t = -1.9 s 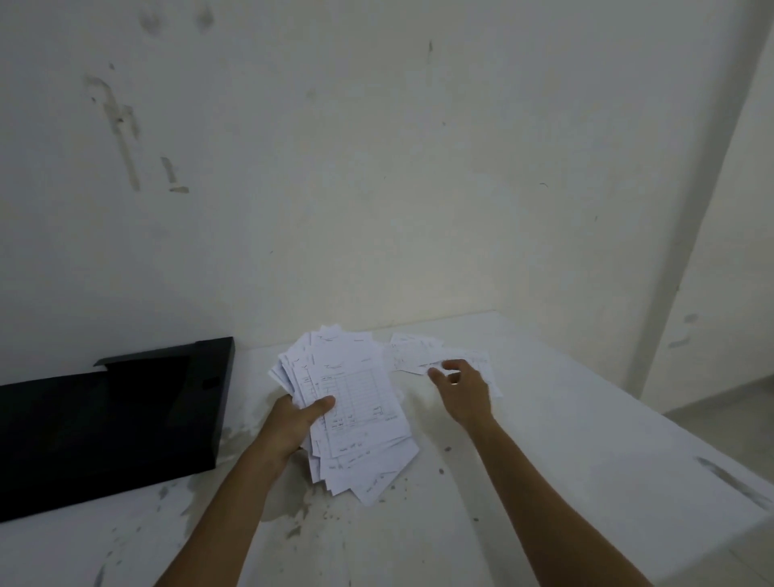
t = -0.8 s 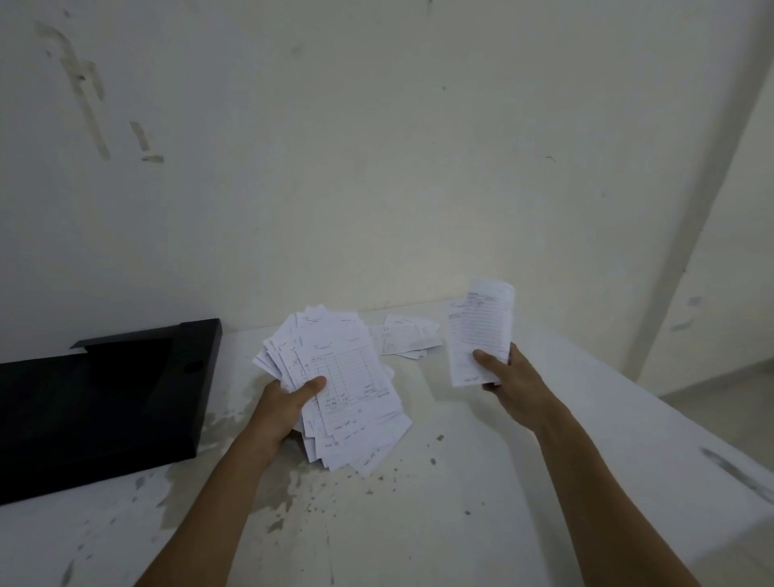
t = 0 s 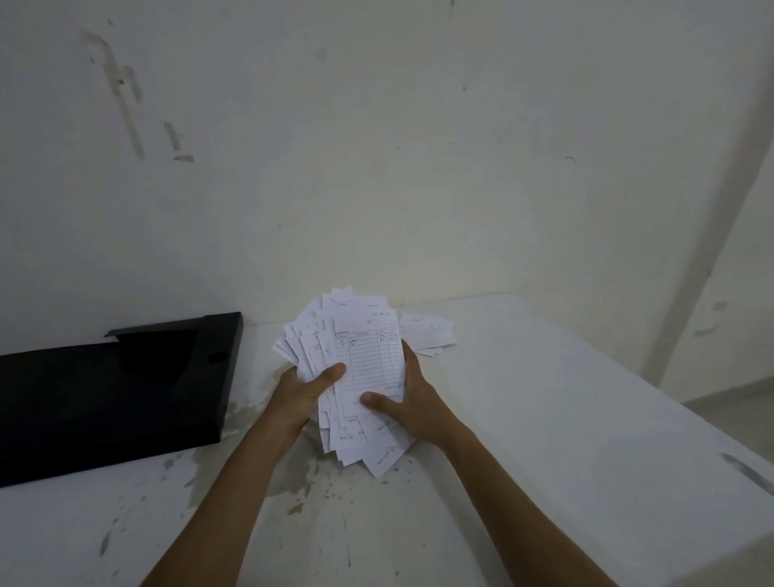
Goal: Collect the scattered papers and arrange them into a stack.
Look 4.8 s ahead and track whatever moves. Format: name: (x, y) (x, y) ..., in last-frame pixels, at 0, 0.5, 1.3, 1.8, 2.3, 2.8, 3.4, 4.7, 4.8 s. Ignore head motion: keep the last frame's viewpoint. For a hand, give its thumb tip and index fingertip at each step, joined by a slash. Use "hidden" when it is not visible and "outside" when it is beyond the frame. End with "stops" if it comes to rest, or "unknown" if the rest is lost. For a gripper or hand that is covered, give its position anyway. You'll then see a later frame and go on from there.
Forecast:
stack of white receipts: (350, 378) (329, 371) (326, 371) (326, 370) (346, 373) (345, 381) (337, 371) stops
small bunch of white receipts: (427, 332) (427, 332) (405, 318) (408, 312) (413, 307) hidden hidden hidden hidden
left hand: (344, 367)/(340, 355) (317, 366)/(311, 359) (314, 370)/(305, 359) (313, 369)/(302, 360) (338, 359)/(330, 351) (328, 366)/(322, 353) stops
right hand: (357, 395)/(389, 339) (411, 354)/(422, 341) (407, 336)/(435, 330) (424, 324)/(449, 302) (399, 341)/(403, 319) (368, 336)/(361, 332) (418, 343)/(453, 335) (438, 347)/(433, 322) (433, 349)/(429, 319)

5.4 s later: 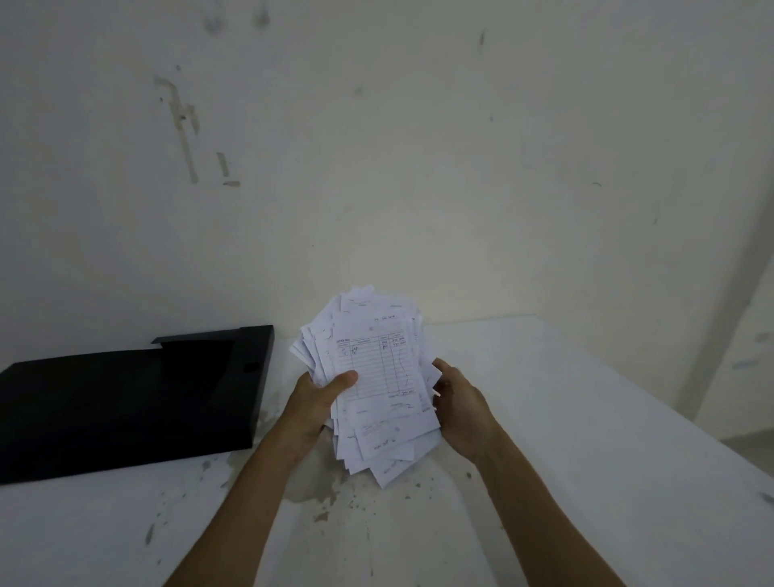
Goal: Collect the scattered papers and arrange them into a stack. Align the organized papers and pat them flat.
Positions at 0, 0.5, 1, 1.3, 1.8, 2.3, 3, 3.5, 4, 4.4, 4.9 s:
stack of white receipts: (373, 381) (400, 388) (403, 392) (404, 409) (403, 414) (399, 420) (388, 420) (388, 416) (382, 439) stops
left hand: (357, 375)/(355, 358) (363, 363)/(353, 363) (372, 375)/(342, 350) (376, 372)/(352, 335) (382, 401)/(369, 377) (387, 417)/(375, 395) (386, 424)/(377, 398) (376, 420)/(373, 405) (388, 426)/(373, 404) (400, 415)/(372, 405) (389, 418)/(376, 415)
right hand: (434, 367)/(417, 373) (419, 378)/(424, 355) (414, 387)/(423, 363) (414, 383)/(425, 358) (413, 401)/(415, 377) (401, 421)/(402, 407) (404, 404)/(404, 375) (413, 383)/(426, 357) (384, 394)/(388, 362) (385, 391)/(386, 348) (394, 394)/(417, 334)

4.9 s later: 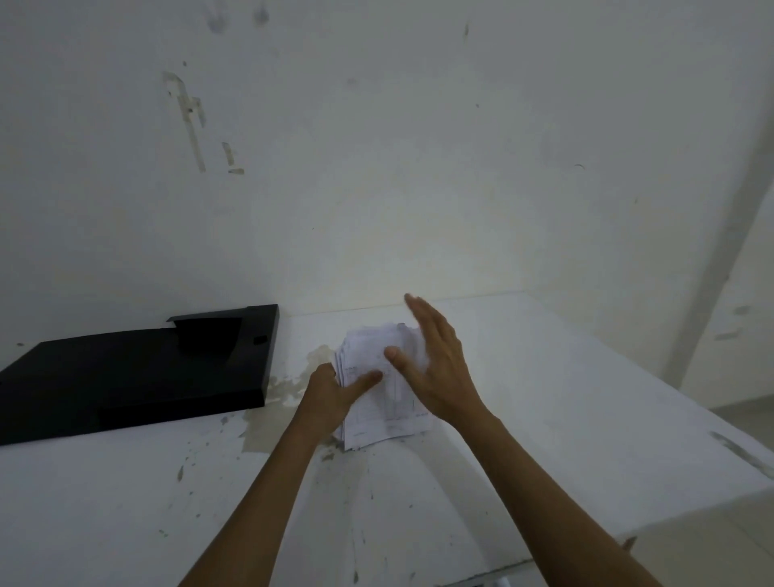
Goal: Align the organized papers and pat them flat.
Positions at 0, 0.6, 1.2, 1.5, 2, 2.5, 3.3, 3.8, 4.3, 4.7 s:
stack of white receipts: (382, 385) (396, 378) (376, 381) (373, 382) (384, 408) (386, 428) (387, 424) (382, 352) (395, 392) (390, 395)
left hand: (385, 369)/(373, 371) (364, 356)/(344, 334) (338, 371)/(334, 356) (336, 369)/(334, 356) (365, 375)/(349, 359) (368, 401)/(334, 361) (376, 420)/(326, 358) (363, 345)/(330, 311) (377, 405)/(358, 377) (362, 389)/(351, 367)
right hand: (388, 347)/(408, 298) (401, 360)/(397, 335) (408, 371)/(435, 340) (414, 374)/(419, 351) (411, 382)/(418, 358) (416, 382)/(418, 359) (402, 433)/(418, 369) (410, 345)/(417, 319) (417, 412)/(422, 388) (411, 390)/(418, 364)

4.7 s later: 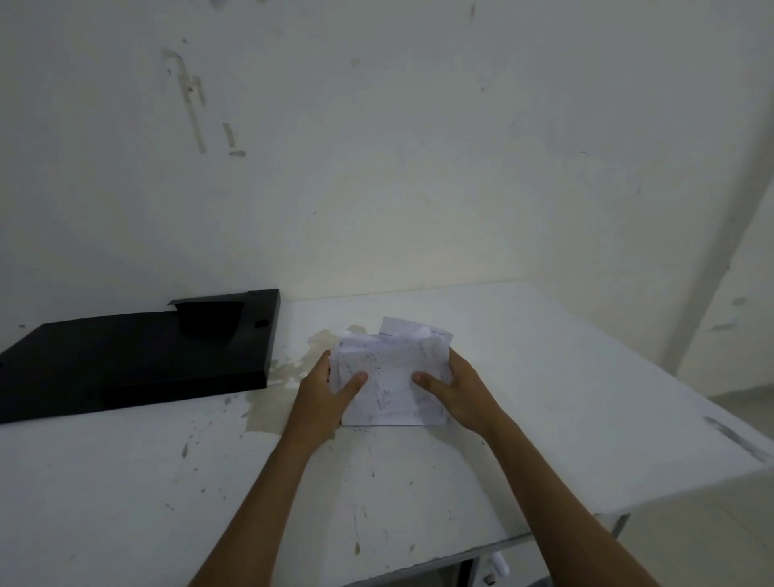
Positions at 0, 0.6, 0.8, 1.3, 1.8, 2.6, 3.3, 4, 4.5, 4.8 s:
stack of white receipts: (391, 378) (388, 371) (389, 353) (380, 370) (374, 369) stops
left hand: (364, 371)/(353, 350) (363, 373)/(350, 352) (360, 353)/(346, 339) (356, 366)/(339, 351) (355, 376)/(337, 356) (356, 366)/(341, 349) (354, 362)/(344, 347) (353, 360)/(343, 344) (355, 359)/(344, 343) (359, 356)/(347, 343)
right hand: (412, 373)/(419, 348) (415, 379)/(425, 364) (418, 359)/(428, 348) (409, 390)/(421, 372) (397, 379)/(418, 337) (402, 354)/(415, 316) (396, 361)/(402, 325) (422, 318)/(413, 320) (411, 336)/(400, 316) (405, 338)/(395, 319)

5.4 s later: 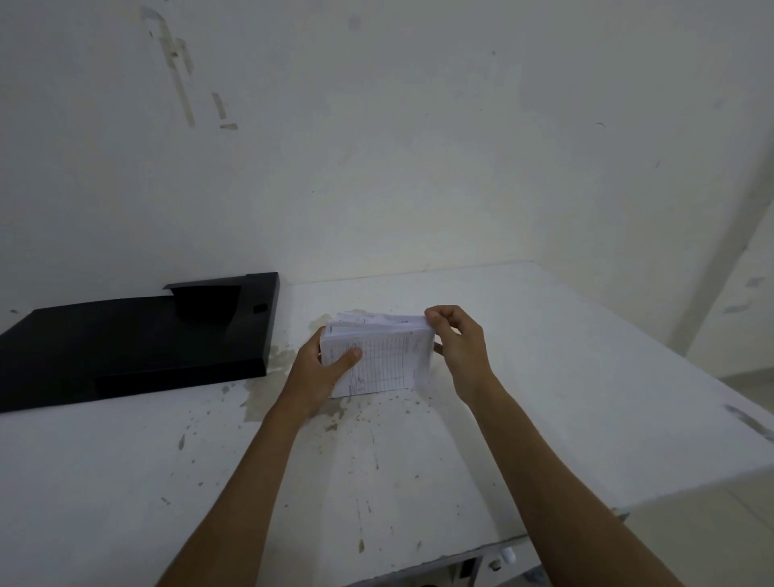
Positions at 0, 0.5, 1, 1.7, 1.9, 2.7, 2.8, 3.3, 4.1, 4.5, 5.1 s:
stack of white receipts: (377, 356) (372, 359) (372, 355) (379, 355) (380, 354) (375, 356) (375, 356) (367, 358) (370, 327) (375, 325) (376, 333)
left hand: (358, 346)/(348, 327) (362, 343)/(350, 327) (364, 342)/(345, 324) (360, 344)/(350, 328) (361, 346)/(353, 328) (360, 340)/(346, 323) (359, 340)/(341, 324) (361, 339)/(348, 322) (343, 329)/(341, 318) (350, 324)/(346, 327) (355, 342)/(352, 327)
right hand: (430, 314)/(425, 316) (386, 335)/(383, 315) (393, 318)/(388, 311) (431, 300)/(426, 301) (445, 291)/(438, 292) (372, 303)/(366, 308) (380, 300)/(371, 299) (376, 332)/(369, 307) (406, 323)/(411, 319) (399, 301)/(407, 278) (396, 334)/(398, 322)

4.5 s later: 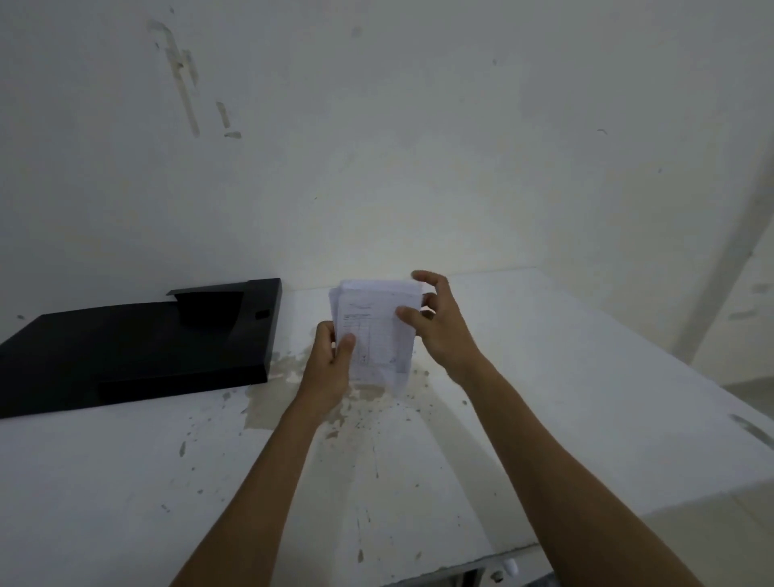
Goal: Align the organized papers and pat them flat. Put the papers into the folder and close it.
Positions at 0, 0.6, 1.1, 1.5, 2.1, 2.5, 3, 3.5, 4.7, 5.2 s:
stack of white receipts: (376, 332) (376, 340) (372, 341) (370, 344) (368, 346) (353, 339) (329, 342) (311, 357) (199, 315) (206, 326)
left hand: (351, 331)/(347, 334) (356, 349)/(352, 334) (358, 338)/(353, 326) (352, 328)/(358, 323) (340, 340)/(351, 343) (323, 326)/(337, 331) (294, 326)/(267, 322) (294, 333)/(288, 347) (173, 304)/(181, 305) (186, 318)/(186, 321)
right hand: (400, 308)/(408, 285) (396, 341)/(399, 329) (393, 317)/(416, 271) (379, 329)/(374, 291) (379, 336)/(388, 333) (366, 323)/(370, 319) (365, 336)/(362, 332) (335, 307)/(335, 313) (252, 314)/(271, 304) (261, 322)/(275, 307)

